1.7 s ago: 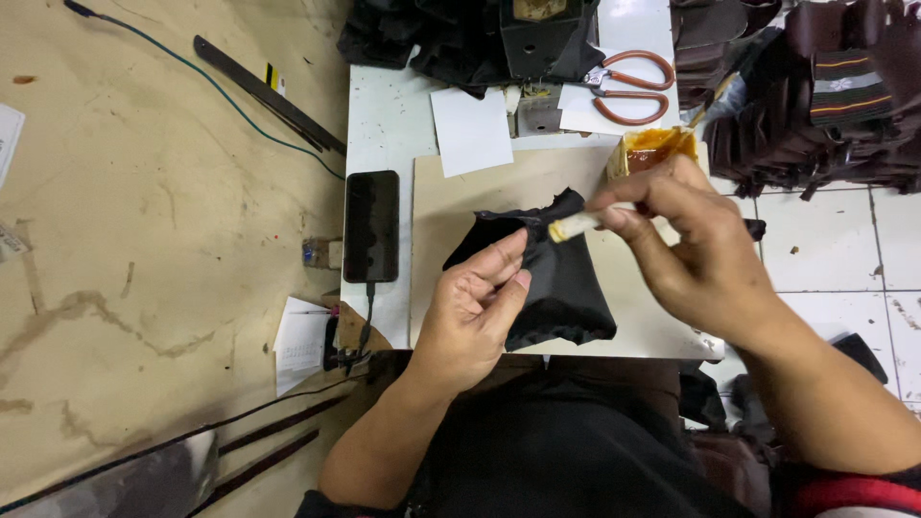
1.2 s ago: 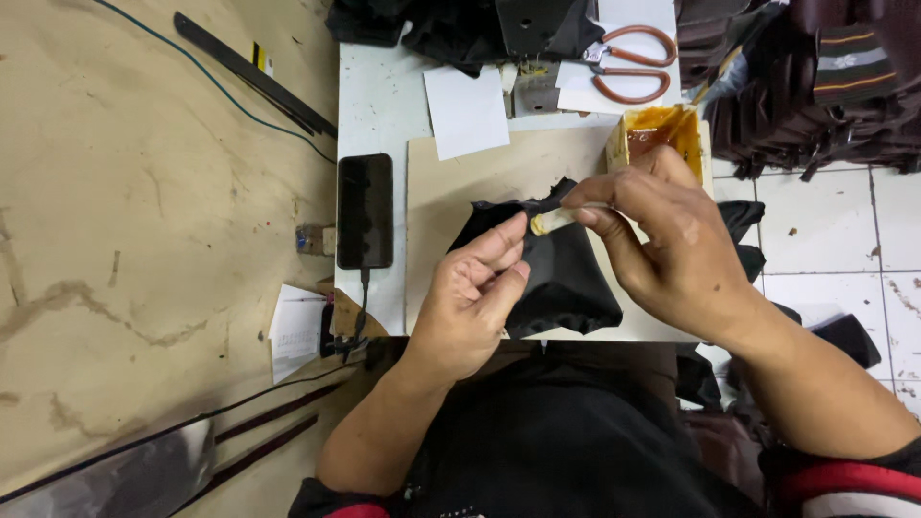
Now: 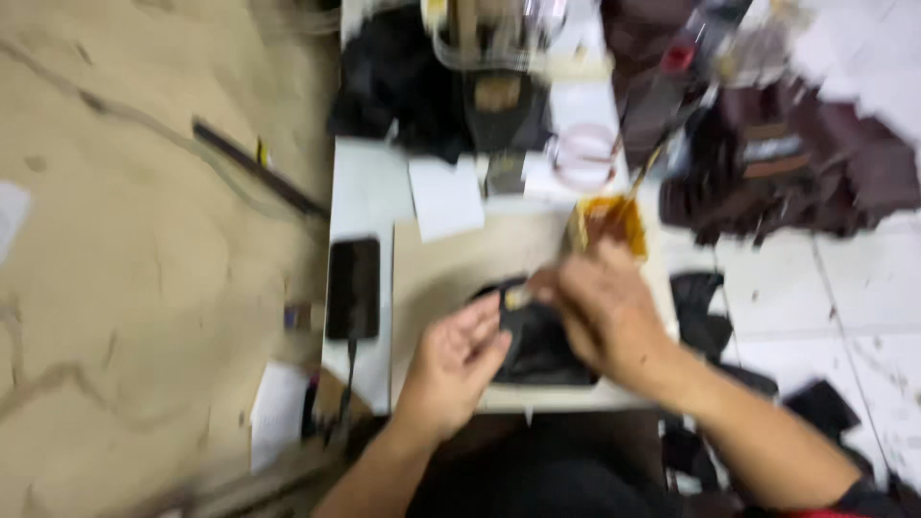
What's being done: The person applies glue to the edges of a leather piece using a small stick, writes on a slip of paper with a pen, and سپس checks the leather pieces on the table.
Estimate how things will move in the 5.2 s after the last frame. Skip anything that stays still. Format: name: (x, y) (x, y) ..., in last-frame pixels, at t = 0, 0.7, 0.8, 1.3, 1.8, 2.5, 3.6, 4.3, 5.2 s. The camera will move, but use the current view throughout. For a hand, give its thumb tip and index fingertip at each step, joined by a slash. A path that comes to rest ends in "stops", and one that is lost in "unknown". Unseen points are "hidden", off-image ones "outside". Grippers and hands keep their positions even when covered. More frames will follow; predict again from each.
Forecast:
black fabric pouch: (540, 342) (546, 358) (540, 359) (532, 359) (527, 349) (523, 336) (541, 337) (529, 348) (517, 326)
small white glue applicator stick: (530, 294) (530, 291) (536, 300) (518, 327) (517, 321) (615, 244) (548, 298) (516, 326) (515, 336)
left hand: (509, 339)/(505, 299) (506, 355)/(501, 312) (506, 363)/(497, 318) (505, 355)/(499, 308) (511, 359)/(501, 314) (483, 353)/(478, 309) (499, 339)/(495, 297) (498, 343)/(493, 297) (501, 358)/(489, 286)
right hand: (548, 293)/(539, 293) (556, 282)/(546, 287) (564, 289)/(549, 300) (536, 323)/(526, 320) (533, 314)/(528, 312) (617, 232)/(618, 231) (565, 291)/(551, 281) (537, 317)/(527, 316) (542, 330)/(527, 329)

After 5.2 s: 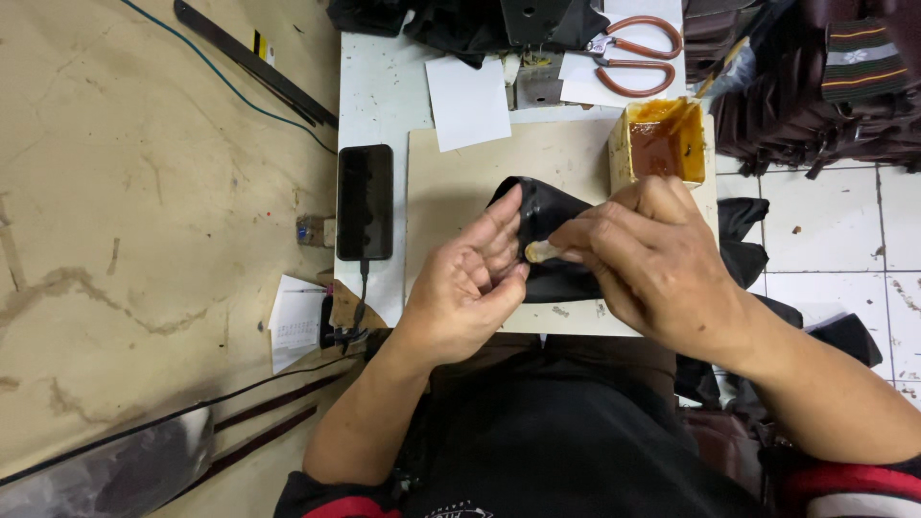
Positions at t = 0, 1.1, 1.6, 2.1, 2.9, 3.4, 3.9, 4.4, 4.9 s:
black fabric pouch: (550, 237) (547, 255) (563, 269) (557, 279) (595, 271) (586, 268) (590, 265) (599, 266) (579, 283)
small white glue applicator stick: (548, 250) (546, 227) (558, 226) (553, 257) (593, 156) (695, 130) (664, 146) (666, 195) (577, 258)
left hand: (528, 273)/(520, 189) (537, 271)/(540, 245) (535, 281)/(540, 277) (537, 290)/(533, 234) (538, 298)/(538, 211) (522, 295)/(524, 226) (526, 293)/(525, 217) (539, 292)/(538, 212) (538, 292)/(538, 246)
right hand: (582, 245)/(564, 243) (584, 226)/(559, 223) (600, 219)/(580, 220) (595, 261)/(558, 246) (622, 155)/(616, 149) (732, 114)/(706, 125) (662, 157)/(646, 122) (696, 191)/(679, 178) (617, 250)/(601, 253)

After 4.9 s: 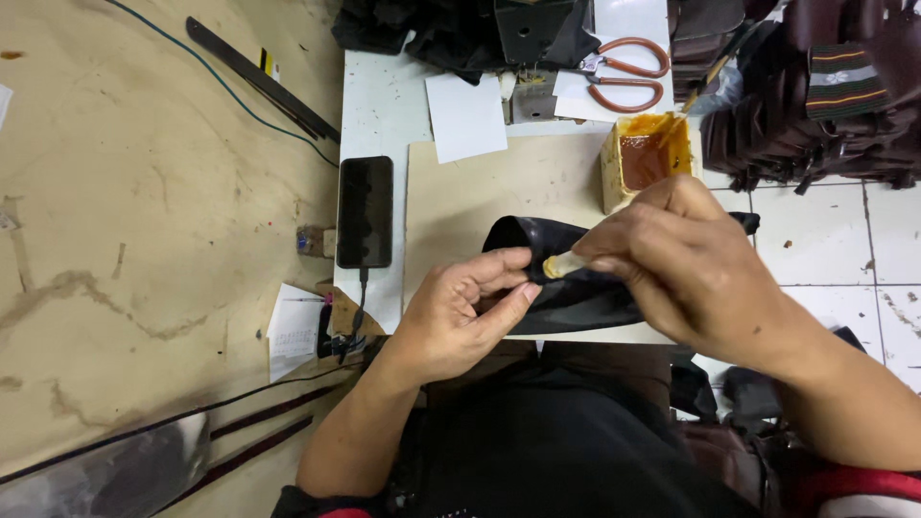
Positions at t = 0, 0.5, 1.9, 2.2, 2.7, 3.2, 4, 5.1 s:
black fabric pouch: (573, 288) (569, 294) (443, 244) (439, 243) (561, 229) outside (915, 320) (850, 321)
small white glue applicator stick: (570, 262) (554, 240) (539, 112) (540, 132) (552, 137) (565, 141) stops
left hand: (533, 296)/(533, 253) (535, 300)/(533, 254) (395, 253)/(397, 228) (395, 248)/(402, 224) (488, 311)/(488, 268) (536, 288)/(541, 243) (481, 279)/(473, 257) (447, 332)/(466, 327)
right hand: (606, 253)/(592, 257) (584, 234)/(579, 229) (537, 157)/(529, 130) (540, 192)/(528, 148) (655, 176)/(660, 188) outside outside (830, 332)/(829, 327)

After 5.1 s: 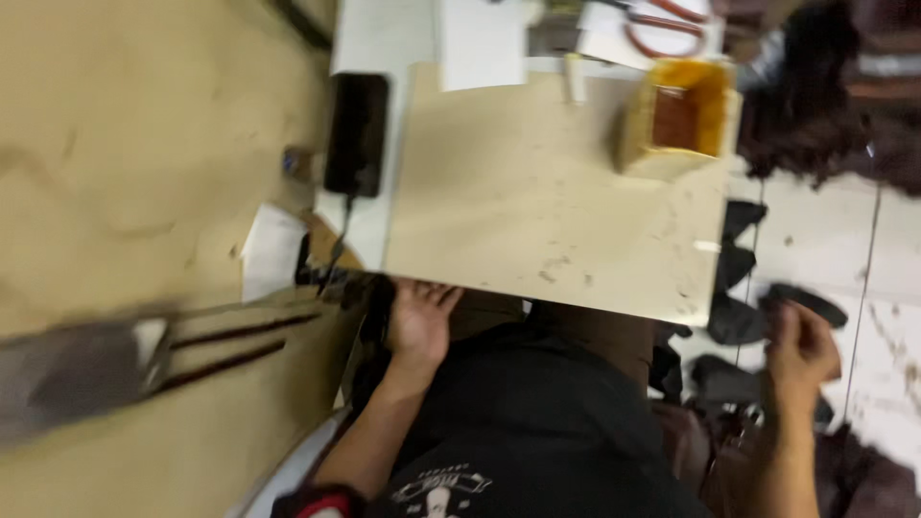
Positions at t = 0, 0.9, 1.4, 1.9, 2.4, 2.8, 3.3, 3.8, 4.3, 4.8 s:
black pen: hidden hidden hidden hidden hidden (245, 347) (380, 305) (574, 244) (595, 242) (623, 248)
white paper slip with handwritten numbers: (273, 252) (273, 252) (273, 252) (273, 252) (273, 252) (273, 252) (273, 252) (259, 255) (246, 258) (129, 271)
left hand: (399, 279)/(421, 276) (342, 278)/(379, 278) (372, 311)/(383, 306) (321, 317)/(320, 305) (302, 299)/(306, 299) (242, 356)/(246, 366) (277, 322)/(286, 321) (245, 288)/(224, 288) (204, 291)/(206, 297) outside
right hand: (789, 312)/(789, 308) (793, 287)/(773, 275) (637, 240)/(635, 234) (608, 253)/(605, 252) (614, 255)/(610, 252) (523, 282)/(518, 276) (393, 356)/(405, 351) (522, 273)/(524, 271) (533, 261)/(545, 255) (552, 261)/(561, 259)

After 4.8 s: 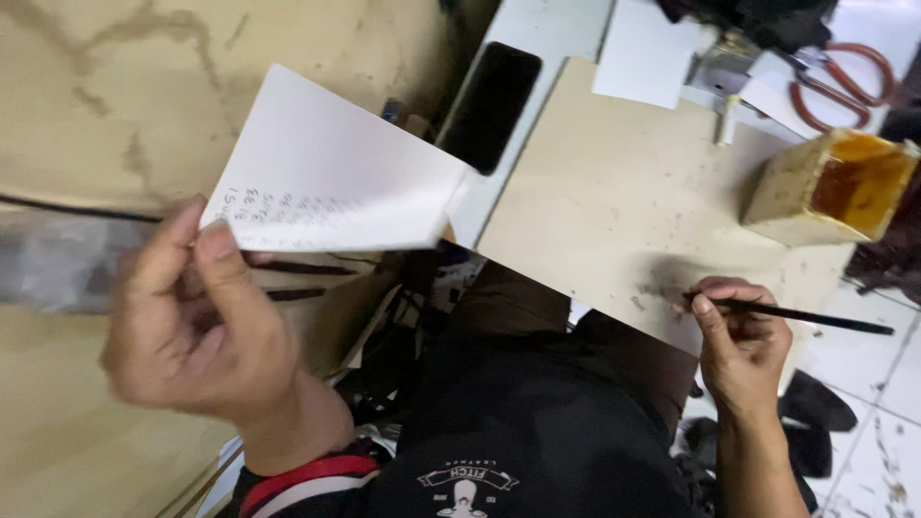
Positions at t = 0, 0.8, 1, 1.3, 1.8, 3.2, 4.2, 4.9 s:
black pen: (792, 314) (667, 291) (648, 291) (645, 291) (656, 291) (667, 294) (678, 293) (774, 304)
white paper slip with handwritten numbers: (334, 173) (623, 259) (623, 257) (623, 256) (622, 258) (624, 255) (622, 256) (587, 251)
left hand: (217, 222)/(198, 208) (593, 173)/(600, 173) (593, 174)/(600, 174) (593, 177)/(598, 176) (593, 178)/(597, 176) (596, 175)/(602, 174) (596, 175)/(601, 175) (534, 185)/(543, 177)
right hand: (702, 301)/(711, 302) (597, 280)/(607, 275) (590, 275)/(595, 272) (588, 275)/(591, 271) (595, 277)/(596, 274) (605, 271)/(609, 272) (620, 273)/(620, 271) (705, 268)/(715, 272)

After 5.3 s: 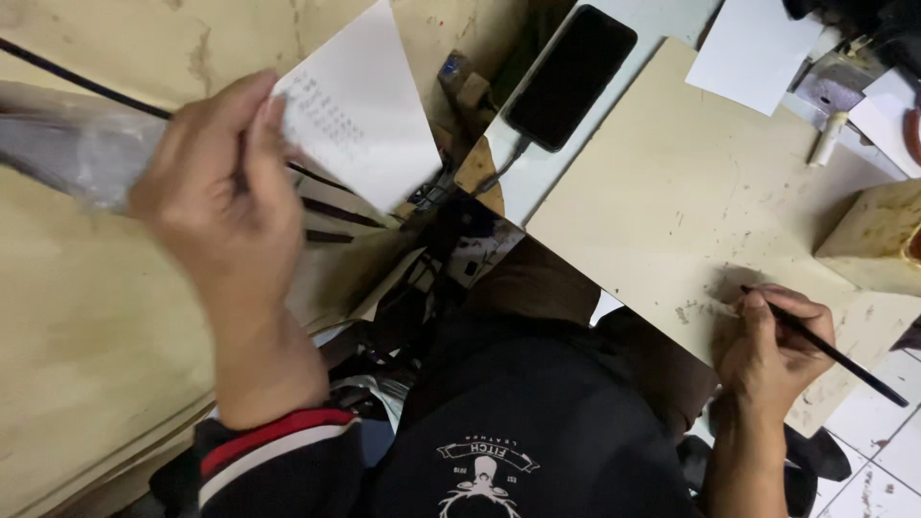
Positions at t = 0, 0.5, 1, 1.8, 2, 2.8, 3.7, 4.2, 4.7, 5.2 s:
black pen: (823, 347) (823, 349) (821, 352) (695, 307) (541, 302) (420, 172) hidden hidden hidden hidden
white paper slip with handwritten numbers: (360, 115) (396, 132) (400, 141) (398, 146) (398, 146) (398, 146) (398, 146) (398, 146) (398, 146) hidden
left hand: (269, 98)/(275, 82) (357, 141)/(357, 126) (365, 153)/(362, 138) (440, 189)/(434, 175) (537, 303)/(544, 283) (413, 188)/(416, 184) (404, 224)/(405, 237) (356, 272)/(363, 265) (214, 259)/(144, 268) (222, 244)/(160, 247)
right hand: (761, 295)/(769, 304) (756, 297)/(768, 308) (754, 300)/(766, 309) (633, 307)/(644, 325) (538, 319)/(558, 321) (611, 324)/(616, 318) (647, 312)/(644, 309) (669, 295)/(667, 304) stops

